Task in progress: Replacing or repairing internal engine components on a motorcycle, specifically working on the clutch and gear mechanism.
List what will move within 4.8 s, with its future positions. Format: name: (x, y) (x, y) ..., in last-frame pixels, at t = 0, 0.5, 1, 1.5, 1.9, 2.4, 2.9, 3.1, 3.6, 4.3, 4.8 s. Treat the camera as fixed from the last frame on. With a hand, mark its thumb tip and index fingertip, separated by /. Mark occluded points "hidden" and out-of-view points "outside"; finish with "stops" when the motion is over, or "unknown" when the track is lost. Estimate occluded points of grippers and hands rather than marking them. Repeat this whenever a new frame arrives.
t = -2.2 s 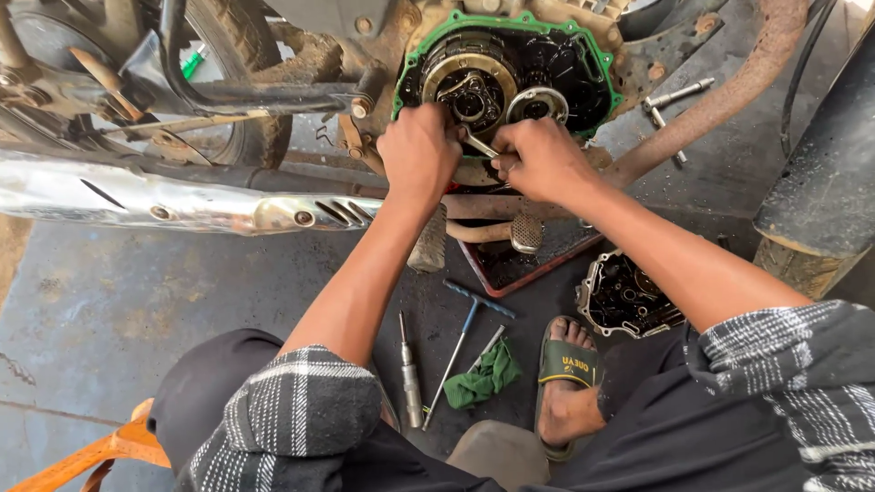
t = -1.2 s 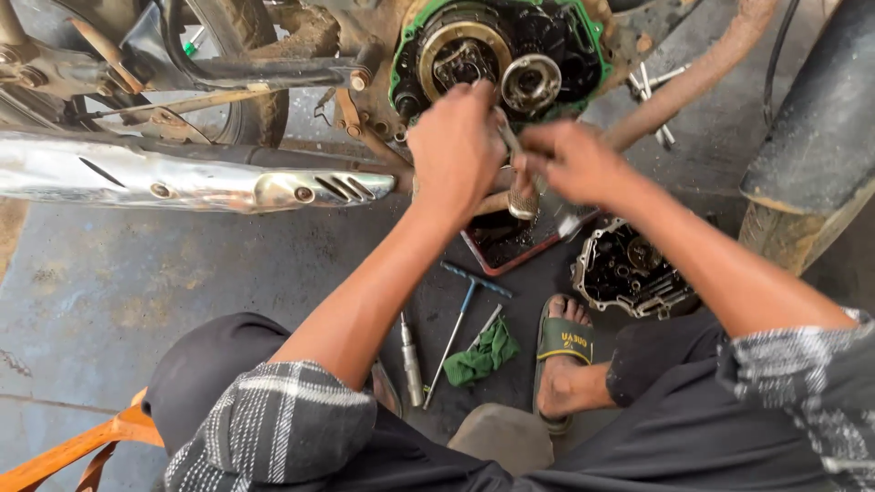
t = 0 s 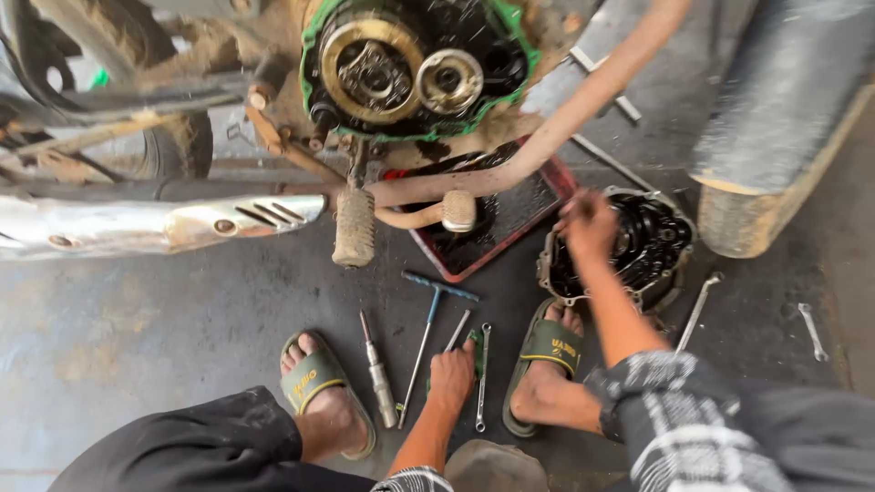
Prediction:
green rag: (472, 353) (490, 373) (489, 386) (473, 360) (448, 325) (445, 309) (430, 365) (434, 373) (416, 366) stops
long silver T-handle socket wrench: (615, 167) (654, 125) (715, 100) (653, 254) (505, 307) (429, 301) (416, 381) (416, 440) hidden (377, 180) (330, 132)
left hand: (466, 357)/(466, 344) (481, 371)/(479, 368) (486, 395)/(480, 377) (451, 315)/(460, 313) (414, 297)/(434, 291) (445, 319)/(441, 293) (404, 341)/(402, 338) (426, 347)/(412, 348) (446, 320)/(460, 299) (465, 194)/(473, 215) (442, 193)/(425, 196)
right hand: (573, 202)/(573, 197) (648, 149)/(666, 129) (699, 121)/(725, 106) (656, 220)/(662, 211) (490, 277)/(506, 276) (450, 302)/(449, 303) (432, 304)/(426, 329) (459, 289)/(441, 349) (566, 368)/(510, 446) (627, 294)/(538, 345) (551, 297)/(486, 321)

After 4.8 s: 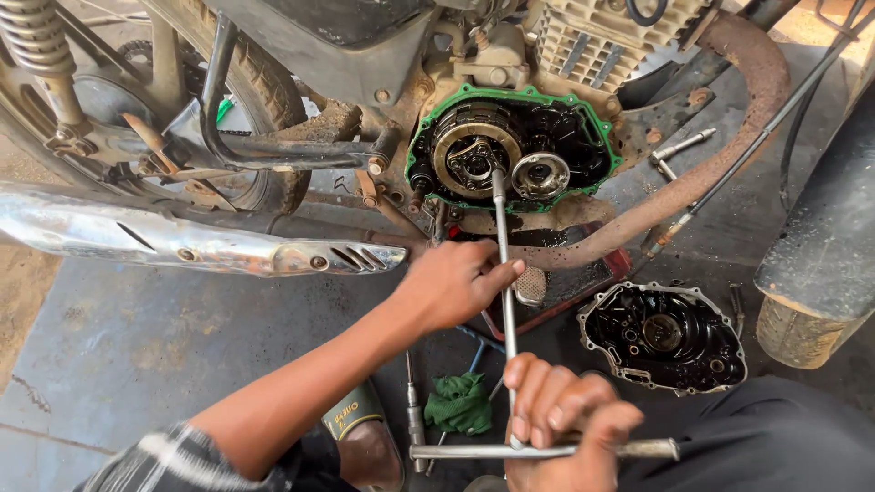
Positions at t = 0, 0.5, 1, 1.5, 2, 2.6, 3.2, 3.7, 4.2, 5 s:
long silver T-handle socket wrench: (507, 303) (505, 322) (488, 323) (484, 327) (482, 309) (476, 286) (504, 324) (503, 323) (496, 313) (479, 308)
left hand: (520, 272)/(499, 267) (478, 478)/(539, 394) (465, 465)/(510, 439) (459, 460)/(495, 437) (460, 445)/(494, 421) (474, 411)/(499, 379) (523, 451)/(553, 414) (500, 465)/(525, 443) (485, 457)/(509, 435) (500, 440)/(502, 427)
right hand: (629, 420)/(557, 424) (587, 397)/(606, 392) (540, 375)/(543, 353) outside/(726, 386) outside/(785, 475) outside (582, 430)/(552, 409) (611, 396)/(600, 377) outside/(665, 391) outside

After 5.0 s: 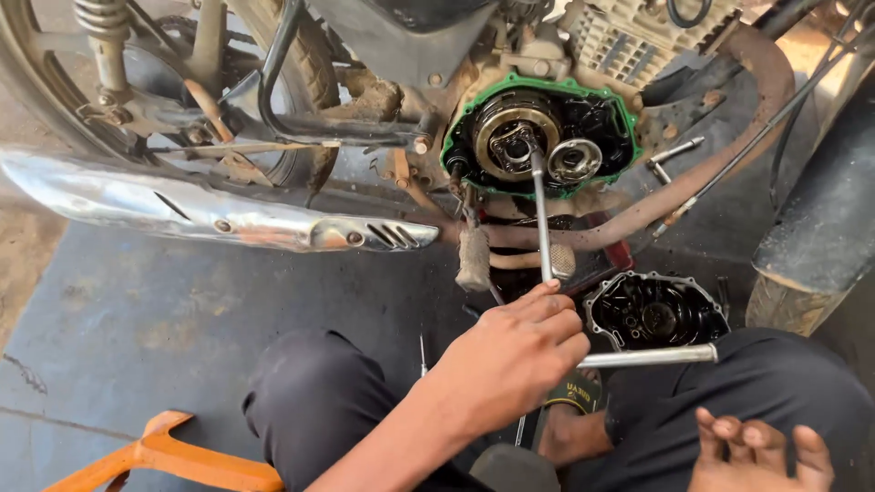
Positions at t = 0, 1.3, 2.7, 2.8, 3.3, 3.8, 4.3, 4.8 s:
long silver T-handle socket wrench: (545, 257) (546, 311) (525, 276) (524, 273) (532, 269) (542, 269) (519, 265) (510, 262)
left hand: (565, 369)/(567, 358) (545, 382)/(559, 362) (542, 391)/(542, 358) (542, 389)/(543, 360) (542, 370)/(558, 351) (555, 369)/(574, 350) (536, 366)/(552, 348) (508, 358)/(524, 345)
right hand: (800, 464)/(797, 439) (581, 293)/(550, 270) (539, 293)/(524, 247) (538, 292)/(522, 246) (780, 361)/(704, 284) (612, 214)/(598, 219) (727, 305)/(682, 183) (560, 294)/(592, 125)

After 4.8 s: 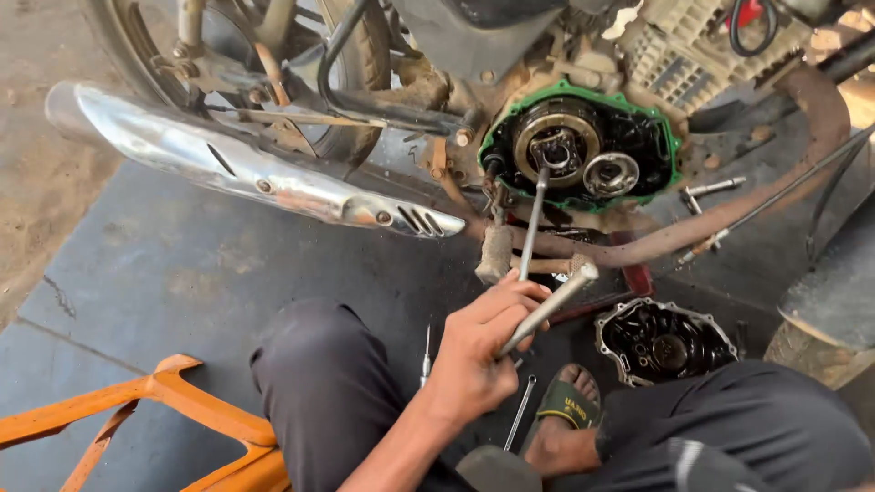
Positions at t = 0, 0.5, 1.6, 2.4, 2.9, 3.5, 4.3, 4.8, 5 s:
long silver T-handle socket wrench: (526, 260) (524, 257) (498, 274) (526, 269) (512, 284) (548, 293) (543, 261) (549, 245) (550, 248)
left hand: (514, 353)/(531, 341) (509, 340)/(518, 338) (472, 322)/(470, 300) (525, 390)/(556, 367) (476, 339)/(496, 313) (530, 373)/(558, 316) (560, 372)/(581, 329) (559, 370)/(601, 320) (565, 354)/(595, 308)
right hand: (572, 274)/(619, 127) (621, 228)/(639, 130) (567, 360)/(567, 321) (638, 370)/(640, 321) (658, 301)/(611, 288) (634, 305)/(595, 293) (535, 246)/(495, 239) (558, 227)/(506, 230) (608, 251)/(563, 237)

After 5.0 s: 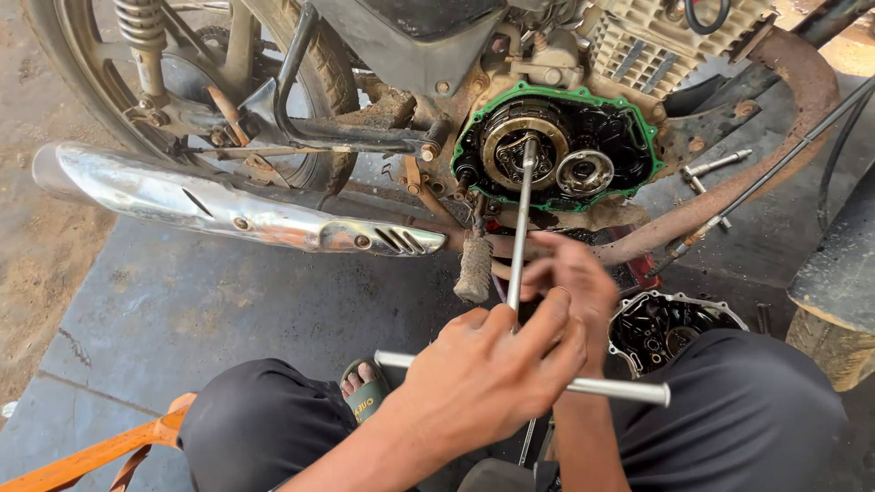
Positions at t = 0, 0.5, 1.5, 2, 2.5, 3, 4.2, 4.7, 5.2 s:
long silver T-handle socket wrench: (518, 256) (537, 262) (511, 252) (502, 224) (519, 275) (529, 242) (509, 210) (512, 230) (488, 322)
left hand: (540, 367)/(568, 317) (532, 378)/(570, 337) (493, 368)/(505, 346) (495, 324)/(519, 311) (514, 380)/(524, 368) (500, 350)/(541, 317) (485, 311)/(507, 280) (502, 337)/(545, 298) (509, 331)/(530, 307)
right hand: (586, 252)/(543, 238) (741, 278)/(686, 258) (705, 244)/(632, 92) unknown

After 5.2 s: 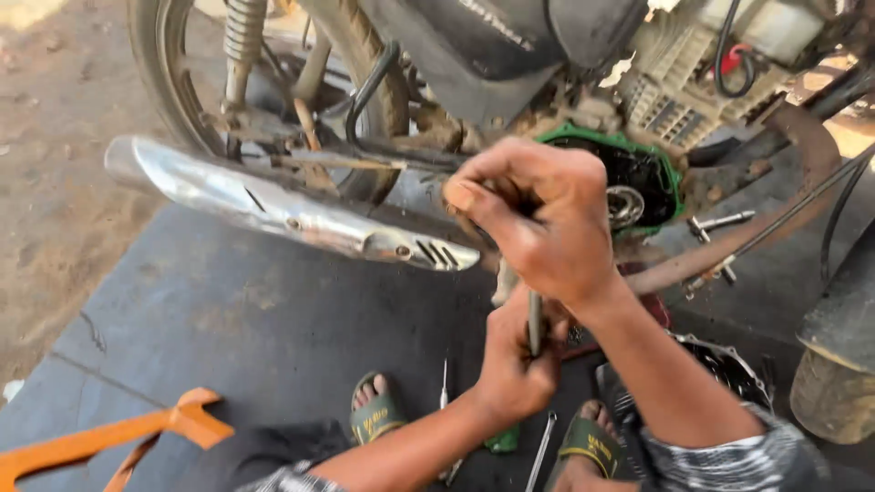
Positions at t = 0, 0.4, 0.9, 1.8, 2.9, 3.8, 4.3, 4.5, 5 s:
long silver T-handle socket wrench: (535, 317) (563, 277) (519, 284) (524, 276) (512, 258) (539, 267) (536, 246) (531, 242) (531, 222)
left hand: (544, 336)/(565, 314) (588, 367)/(584, 307) (506, 384)/(517, 363) (511, 366)/(510, 355) (535, 324)/(533, 329) (525, 362)/(536, 344) (511, 340)/(530, 329) (499, 338)/(525, 324) (516, 327)/(538, 303)
right hand: (462, 185)/(464, 195) (398, 368)/(396, 341) (609, 381)/(583, 380) (658, 389)/(622, 383) (493, 74)/(495, 94) (724, 372)/(676, 367) (750, 346)/(675, 340) (746, 347)/(668, 340) (692, 177)/(672, 222)

